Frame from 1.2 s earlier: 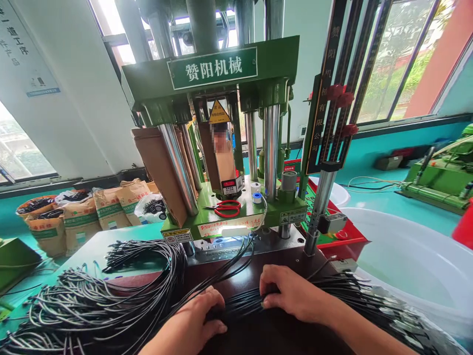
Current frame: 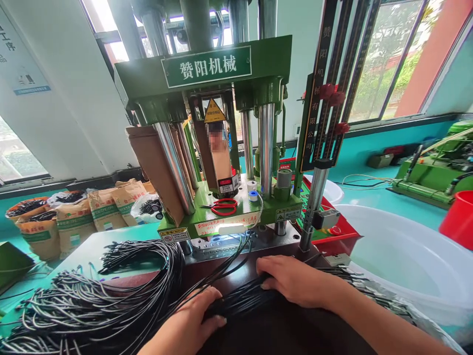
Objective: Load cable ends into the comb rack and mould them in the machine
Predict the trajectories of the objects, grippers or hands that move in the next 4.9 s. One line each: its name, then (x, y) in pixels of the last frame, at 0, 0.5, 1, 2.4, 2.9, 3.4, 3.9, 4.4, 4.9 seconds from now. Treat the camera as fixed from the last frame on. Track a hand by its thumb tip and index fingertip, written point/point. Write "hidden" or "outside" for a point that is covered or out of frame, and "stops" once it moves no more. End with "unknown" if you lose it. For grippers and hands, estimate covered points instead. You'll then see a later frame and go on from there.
metal comb rack: (220, 248) (220, 248) (220, 248) (220, 248) (220, 248) (227, 250) (277, 252) (295, 261) (300, 261)
bunch of black cables with metal plugs: (242, 299) (244, 298) (243, 297) (308, 314) (283, 294) (270, 291) (274, 291) (290, 293) (292, 292)
right hand: (266, 285)/(262, 282) (279, 307)/(271, 288) (271, 292)/(271, 290) (311, 300)/(281, 279) (277, 278)/(265, 265) (247, 249)/(244, 247) (295, 270)/(281, 263) (307, 279)/(296, 264) (304, 277)/(295, 261)

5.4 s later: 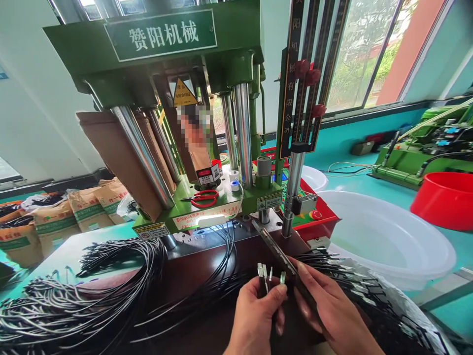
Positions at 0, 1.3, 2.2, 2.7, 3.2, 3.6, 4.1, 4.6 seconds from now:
metal comb rack: (282, 258) (274, 260) (289, 267) stops
left hand: (287, 284)/(280, 287) (291, 296)/(287, 297) (292, 297)/(282, 292) (295, 302)/(282, 297) (289, 298)/(280, 303) (292, 304)/(283, 301) (290, 287)/(285, 290) (294, 291)/(288, 297)
right hand: (298, 266)/(282, 259) (291, 273)/(280, 261) (304, 277)/(289, 265) (303, 277)/(289, 267) (303, 277)/(289, 266) (303, 276)/(288, 264) (302, 277)/(286, 267) (301, 279)/(287, 268)

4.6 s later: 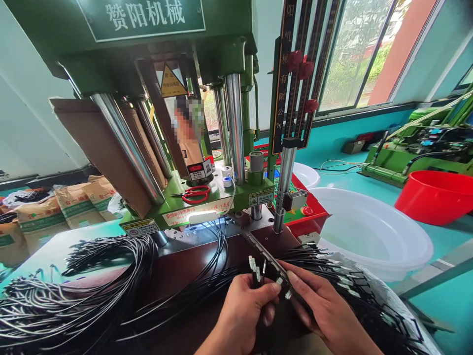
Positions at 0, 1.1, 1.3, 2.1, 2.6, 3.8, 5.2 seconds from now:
bunch of black cables with metal plugs: (262, 277) (259, 278) (259, 278) (262, 283) (265, 283) (263, 284) (263, 288)
left hand: (282, 286)/(276, 291) (270, 272)/(262, 283) (271, 273)/(264, 284) (268, 278)/(262, 283) (266, 273)/(262, 274) (250, 265)/(246, 269) (228, 269)/(229, 267)
right hand: (290, 274)/(276, 263) (288, 278)/(276, 262) (288, 277)/(275, 263) (291, 276)/(277, 264) (293, 282)/(278, 269) stops

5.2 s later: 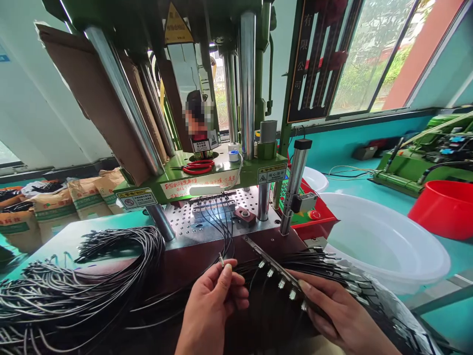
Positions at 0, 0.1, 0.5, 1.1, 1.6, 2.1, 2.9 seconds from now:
metal comb rack: (280, 270) (280, 271) (278, 271) (278, 272) (278, 271) (276, 271) (272, 244)
bunch of black cables with metal plugs: (269, 285) (269, 285) (271, 286) (270, 287) (270, 287) (270, 287) (266, 260)
left hand: (236, 264)/(236, 263) (241, 265)/(242, 265) (248, 265)/(252, 273) (247, 265)/(253, 272) (247, 265)/(252, 274) (248, 264)/(252, 275) (224, 222)/(221, 226)
right hand: (300, 280)/(284, 272) (299, 281)/(283, 274) (299, 285)/(282, 274) (299, 286)/(284, 274) (298, 282)/(284, 273) (296, 285)/(284, 274) (283, 254)/(280, 253)

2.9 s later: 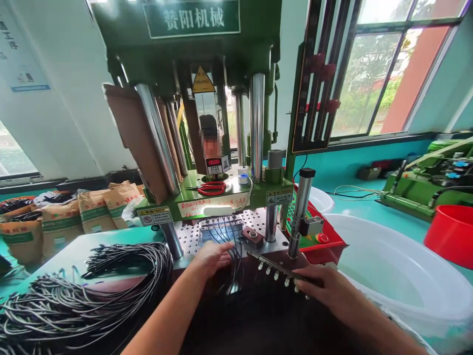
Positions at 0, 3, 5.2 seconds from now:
metal comb rack: (281, 268) (270, 276) hidden
bunch of black cables with metal plugs: (276, 285) (264, 289) (224, 259)

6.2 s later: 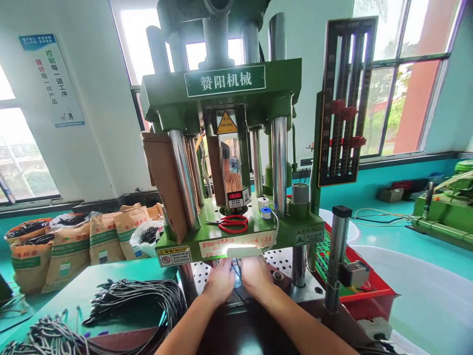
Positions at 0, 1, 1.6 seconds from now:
bunch of black cables with metal plugs: (239, 282) (258, 294) (249, 301)
left hand: (232, 272)/(236, 259) (252, 269)/(253, 262) (239, 273)/(238, 258)
right hand: (240, 260)/(242, 261) (257, 269)/(251, 264) (245, 270)/(243, 260)

